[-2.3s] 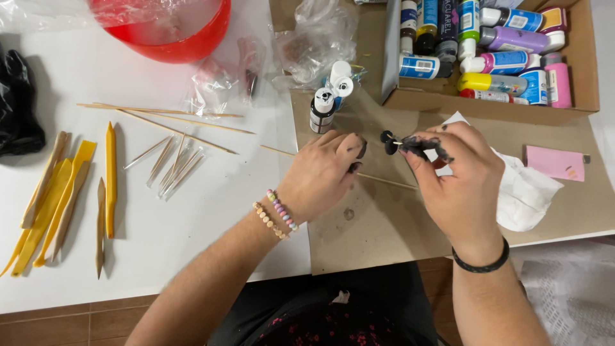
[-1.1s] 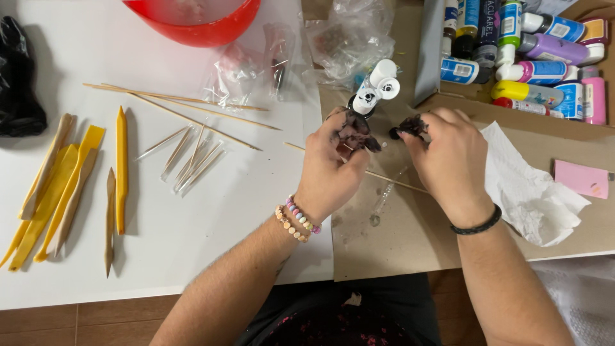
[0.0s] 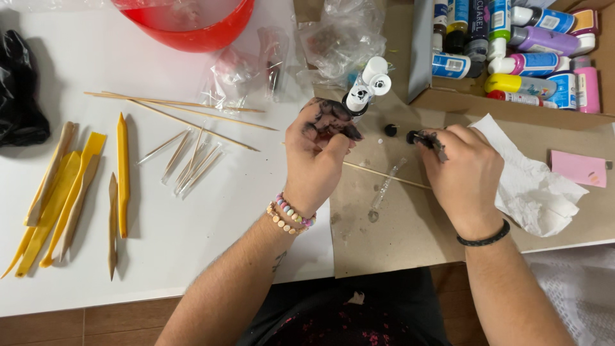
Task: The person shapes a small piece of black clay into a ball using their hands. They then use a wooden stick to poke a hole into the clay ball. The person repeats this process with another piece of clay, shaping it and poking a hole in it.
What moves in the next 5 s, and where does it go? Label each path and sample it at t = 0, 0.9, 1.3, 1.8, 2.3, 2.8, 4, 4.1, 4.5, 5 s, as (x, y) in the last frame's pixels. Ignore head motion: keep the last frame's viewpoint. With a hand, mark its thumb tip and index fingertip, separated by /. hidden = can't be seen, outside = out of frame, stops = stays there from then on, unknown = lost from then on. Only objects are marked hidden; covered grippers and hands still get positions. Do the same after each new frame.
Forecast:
lump of black clay: (274, 77) (274, 77) (274, 77) (300, 141) (327, 205) (322, 191) (349, 251) (348, 256) (340, 282) (340, 287)
small clear plastic wrapper: (274, 62) (274, 62) (274, 62) (272, 53) (335, 186) (364, 230) (381, 267) (381, 275) (378, 311) (381, 291)
left hand: (338, 138)/(347, 124) (416, 318)/(471, 260) (285, 104)/(282, 100) (262, 77)/(266, 54) (320, 199)/(321, 197) (342, 196)/(331, 226) (348, 269)/(363, 253) (353, 267)/(352, 266) (367, 302)/(360, 291) (381, 265)/(393, 266)
right hand: (424, 140)/(427, 138) (546, 264)/(567, 183) (482, 197)/(522, 162) (452, 195)/(461, 178) (350, 218)/(352, 192) (394, 207)/(381, 183) (403, 235)/(407, 231) (393, 254)/(407, 248) (404, 250)/(403, 259) (377, 315)/(386, 259)

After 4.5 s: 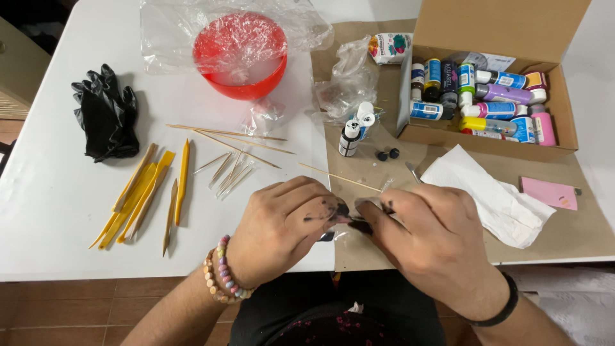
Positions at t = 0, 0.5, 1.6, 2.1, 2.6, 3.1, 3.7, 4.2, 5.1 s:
lump of black clay: (329, 234) (331, 245) (308, 220) (337, 183) (367, 230) (363, 226) (372, 218) (359, 231) (358, 242)
small clear plastic wrapper: (344, 227) (350, 226) (376, 238) (360, 211) (336, 209) (306, 201) (232, 159) (233, 129) (233, 129)
left hand: (335, 214)/(334, 215) (347, 201)/(356, 206) (303, 203)/(302, 219) (342, 169)/(328, 179) (356, 167)/(345, 162) (300, 171)/(287, 142) (180, 160)/(169, 145) (303, 208)/(287, 168) (351, 247)/(356, 243)
right hand: (366, 201)/(366, 207) (352, 254)/(364, 225) (391, 241)/(377, 234) (383, 226)/(359, 207) (379, 221)/(359, 215) (366, 228)/(359, 225) (372, 229)/(357, 222) (354, 245)/(360, 227) (368, 251)/(364, 236)

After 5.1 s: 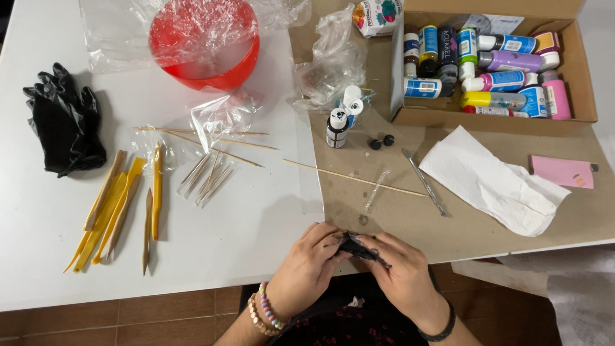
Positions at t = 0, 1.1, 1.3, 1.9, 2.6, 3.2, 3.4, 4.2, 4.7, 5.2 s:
lump of black clay: (350, 245) (330, 224) (332, 225) (336, 225) (347, 222) (342, 221) (344, 222) stops
left hand: (343, 250)/(348, 246) (330, 230)/(334, 224) (333, 233)/(333, 233) (335, 230)/(333, 240) (342, 227)/(343, 238) (342, 228)/(345, 226) (343, 226)/(341, 234) (343, 227)/(341, 237) (344, 227)/(335, 242) (346, 228)/(338, 242)
right hand: (362, 252)/(357, 237) (356, 232)/(366, 207) (360, 211)/(387, 188) (356, 227)/(347, 217) (355, 223)/(353, 212) (354, 226)/(355, 217) (354, 228)/(352, 214) (350, 231)/(349, 220) (349, 234)/(348, 221) (354, 228)/(352, 222)

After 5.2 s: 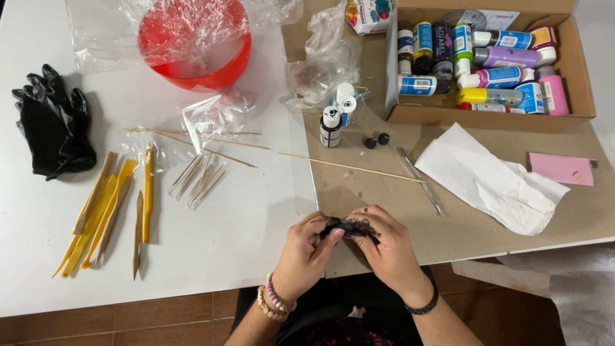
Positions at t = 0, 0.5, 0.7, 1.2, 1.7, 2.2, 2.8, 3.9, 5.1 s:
lump of black clay: (340, 227) (332, 229) (330, 229) (325, 224) (328, 225) (327, 224) (330, 222) (335, 235) (327, 228)
small black clay ball: hidden hidden hidden (368, 212) (364, 228) (364, 216) (364, 209) (361, 205) (361, 205)
left hand: (341, 229)/(334, 243) (340, 229)/(328, 247) (339, 229)/(335, 240) (332, 225)/(340, 225) (338, 230)/(342, 220) (335, 229)/(336, 217) (335, 228)/(340, 222) (344, 239)/(339, 242) (339, 234)/(334, 226)
right hand: (349, 229)/(347, 222) (344, 236)/(345, 225) (354, 232)/(348, 225) (375, 216)/(360, 207) (354, 231)/(357, 230) (365, 219)/(355, 211) (366, 215)/(371, 202) (350, 238)/(347, 234) (378, 222)/(388, 196)

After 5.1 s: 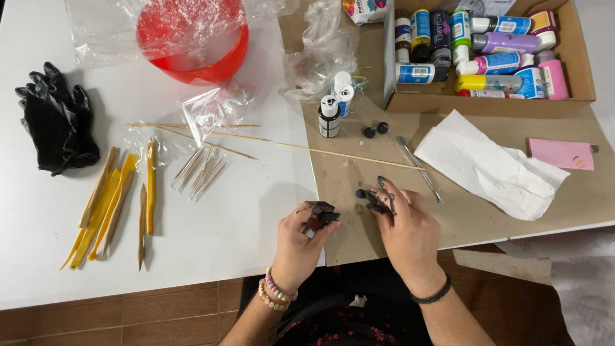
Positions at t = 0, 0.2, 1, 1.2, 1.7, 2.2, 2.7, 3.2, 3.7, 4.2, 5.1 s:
lump of black clay: (327, 217) (329, 220) (331, 220) (332, 221) (335, 229) (341, 228) (335, 226) (340, 230) (342, 235) (338, 232) (353, 218)
left hand: (338, 223)/(334, 216) (342, 226)/(335, 225) (341, 227)/(336, 219) (342, 228)/(337, 221) (349, 240)/(346, 236) (345, 235)/(335, 241) (342, 233)/(335, 240) (347, 238)/(326, 252) (348, 243)/(343, 246) (347, 238)/(336, 247) (364, 225)/(348, 219)
right hand: (378, 211)/(387, 185) (373, 211)/(383, 182) (380, 200)/(377, 181) (376, 206)/(378, 180) (346, 234)/(347, 227) (350, 232)/(353, 223) (350, 233)/(350, 227) (345, 238)/(354, 229) (344, 245)/(354, 233) (340, 240)/(352, 236) (373, 223)/(392, 213)

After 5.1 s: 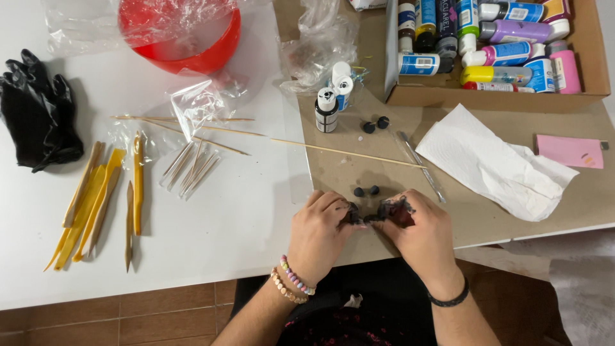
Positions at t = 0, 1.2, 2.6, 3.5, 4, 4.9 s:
lump of black clay: (352, 216) (352, 207) (352, 236) (326, 225) (328, 225) (350, 222)
small black clay piece: (371, 219) (372, 202) stops
left hand: (363, 224)/(346, 218) (363, 214)/(348, 215) (351, 236)/(349, 238) (352, 236)/(336, 232) (348, 234)/(327, 239) (352, 218)/(360, 233)
right hand: (372, 222)/(392, 212) (380, 219)/(377, 197) (355, 240)/(353, 226) (173, 72)/(209, 54) (177, 85)/(209, 58) (353, 226)/(351, 216)

